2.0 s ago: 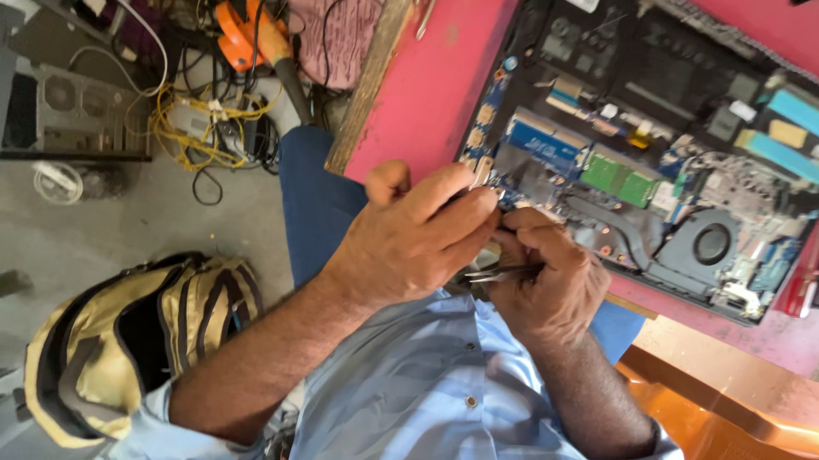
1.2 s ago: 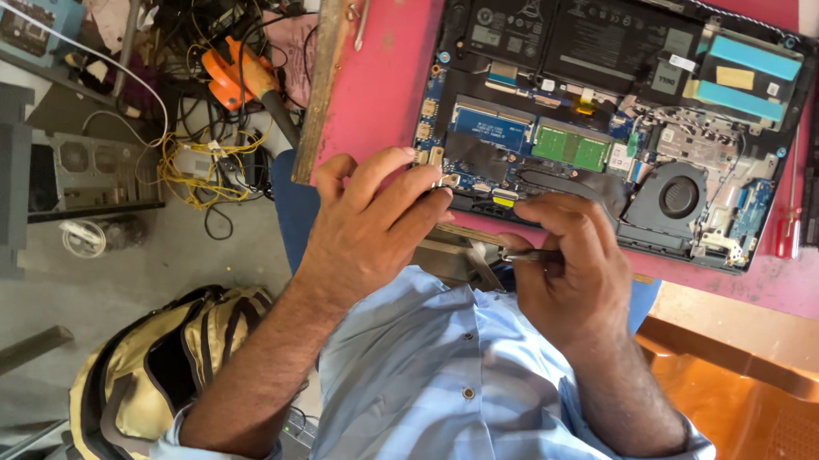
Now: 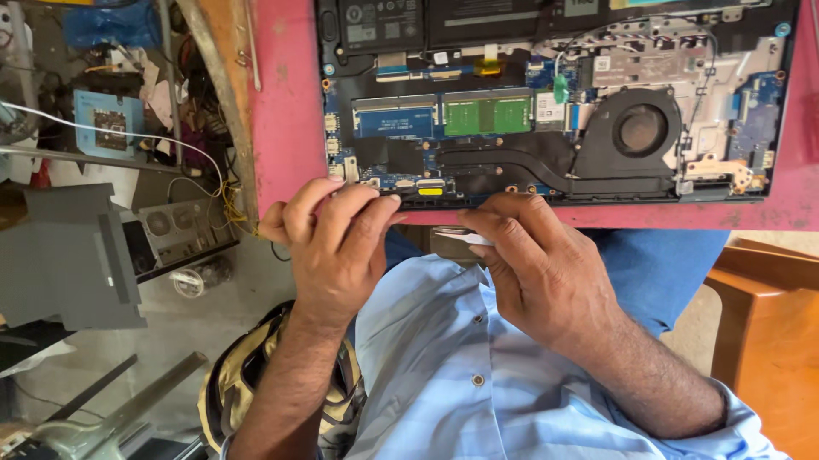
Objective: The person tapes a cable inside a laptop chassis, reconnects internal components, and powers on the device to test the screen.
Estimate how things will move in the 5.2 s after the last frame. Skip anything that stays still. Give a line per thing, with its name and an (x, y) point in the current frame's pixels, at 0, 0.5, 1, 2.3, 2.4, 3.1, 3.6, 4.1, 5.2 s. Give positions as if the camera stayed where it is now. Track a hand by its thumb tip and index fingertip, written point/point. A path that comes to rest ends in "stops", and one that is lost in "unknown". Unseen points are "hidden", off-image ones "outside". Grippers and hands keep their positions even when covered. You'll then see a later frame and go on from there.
metal tweezers: (466, 236) (491, 246) (502, 248) (468, 261) (458, 254) (400, 242) (454, 306) (460, 348) (427, 223)
left hand: (387, 210)/(394, 202) (371, 233)/(313, 208) (360, 214)/(376, 197) (402, 239)/(378, 202) (396, 237)/(380, 206) (353, 220)/(352, 201) (319, 250)/(296, 222) (377, 251)/(362, 220) (386, 224)/(366, 204)
right hand: (483, 249)/(470, 213) (500, 254)/(495, 222) (501, 258)/(508, 221) (473, 263)/(465, 238) (461, 249)/(449, 228) (422, 216)/(398, 197) (446, 264)/(439, 246) (445, 313)/(438, 300) (472, 242)/(443, 217)

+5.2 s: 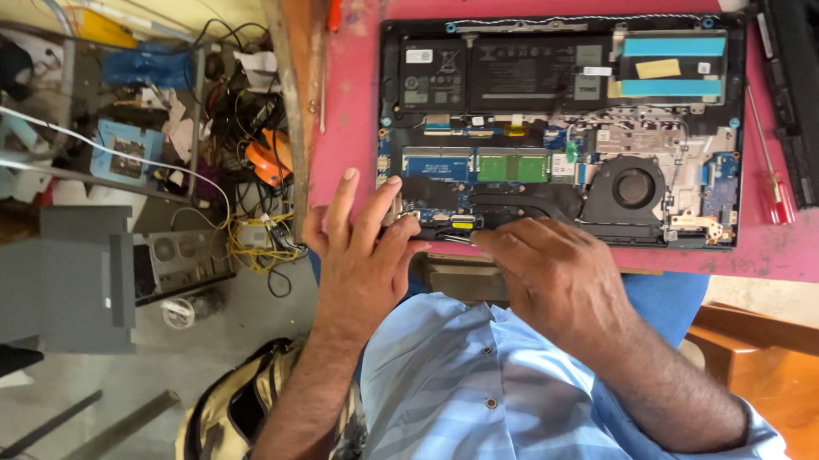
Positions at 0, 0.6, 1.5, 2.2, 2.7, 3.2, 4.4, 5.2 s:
metal tweezers: (466, 241) (460, 240) (454, 235) (496, 231) (441, 250) hidden outside outside
left hand: (426, 242)/(410, 224) (424, 242)/(407, 227) (422, 242)/(407, 231) (408, 253)/(393, 232) (389, 259)/(355, 223) (359, 295)/(320, 266) (369, 281)/(361, 279) (354, 240)/(335, 226)
right hand: (502, 261)/(480, 237) (487, 252)/(472, 236) (493, 257)/(463, 232) (489, 250)/(477, 219) (420, 248)/(408, 234) (436, 284)/(421, 268) outside outside

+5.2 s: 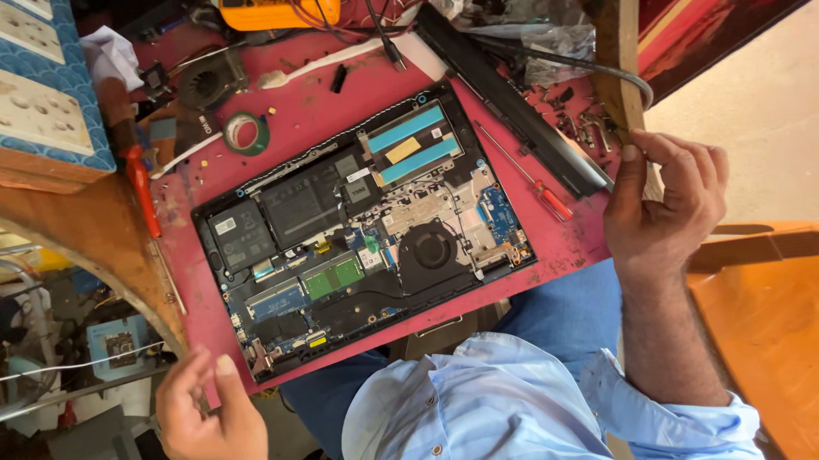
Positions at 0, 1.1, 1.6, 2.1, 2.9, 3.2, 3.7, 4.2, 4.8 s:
left hand: (225, 359)/(202, 357) (229, 300)/(205, 291) (227, 298)/(207, 290) (222, 299)/(204, 293) (220, 299)/(206, 292) (219, 298)/(203, 290) (225, 299)/(210, 291) (229, 301)/(211, 293) (233, 299)/(214, 292)
right hand: (641, 159)/(635, 148) (503, 264)/(498, 246) (504, 265)/(516, 256) (508, 262)/(530, 237) (521, 261)/(498, 245) (521, 261)/(496, 244) (497, 261)/(496, 227) (499, 268)/(483, 261) (514, 271)/(487, 268)

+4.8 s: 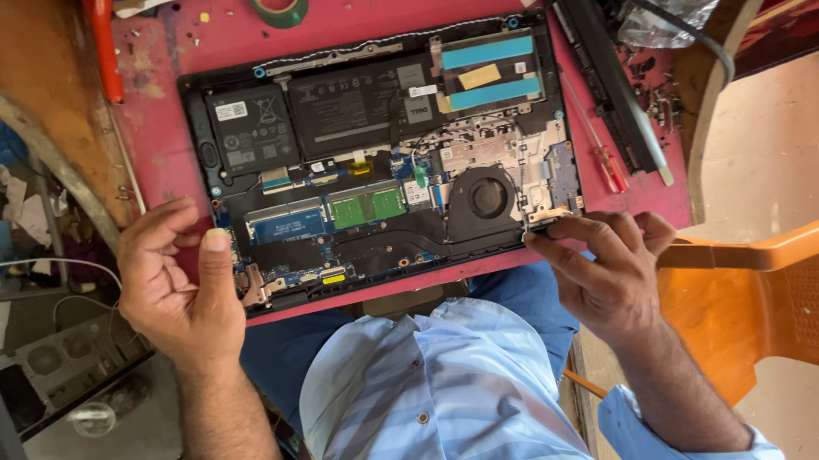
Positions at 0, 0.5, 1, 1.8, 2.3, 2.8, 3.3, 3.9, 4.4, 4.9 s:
metal tweezers: (653, 146) (653, 146) (653, 146) (653, 146) (653, 146) (653, 146) (653, 146) (653, 146) (653, 146) (630, 130)
left hand: (219, 226)/(190, 213) (219, 226)/(188, 211) (223, 229)/(193, 216) (230, 225)/(206, 217) (233, 231)/(210, 227) (222, 230)/(202, 225) (222, 230)/(202, 224) (207, 224)/(184, 215) stops
right hand: (557, 249)/(536, 242) (520, 249)/(538, 231) (526, 248)/(529, 236) (524, 243)/(535, 222) (524, 260)/(548, 239) (528, 252)/(550, 235) (538, 241)/(551, 232) (526, 218)/(535, 213) (651, 169)/(663, 140) (655, 182)/(657, 161)

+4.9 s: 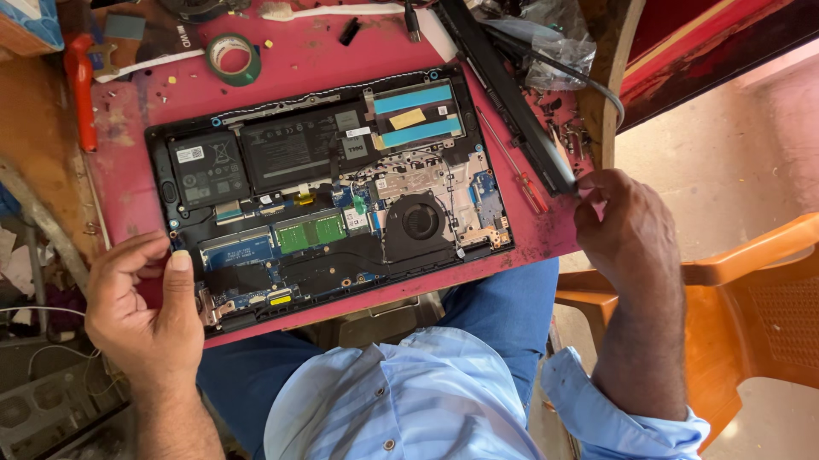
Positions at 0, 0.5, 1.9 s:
metal tweezers: (562, 162) (551, 161) (461, 259)
left hand: (182, 250)/(159, 243) (178, 249)/(158, 243) (194, 262)/(176, 254)
right hand: (587, 205)/(587, 188) (566, 202)/(581, 208) (526, 246)/(533, 261)

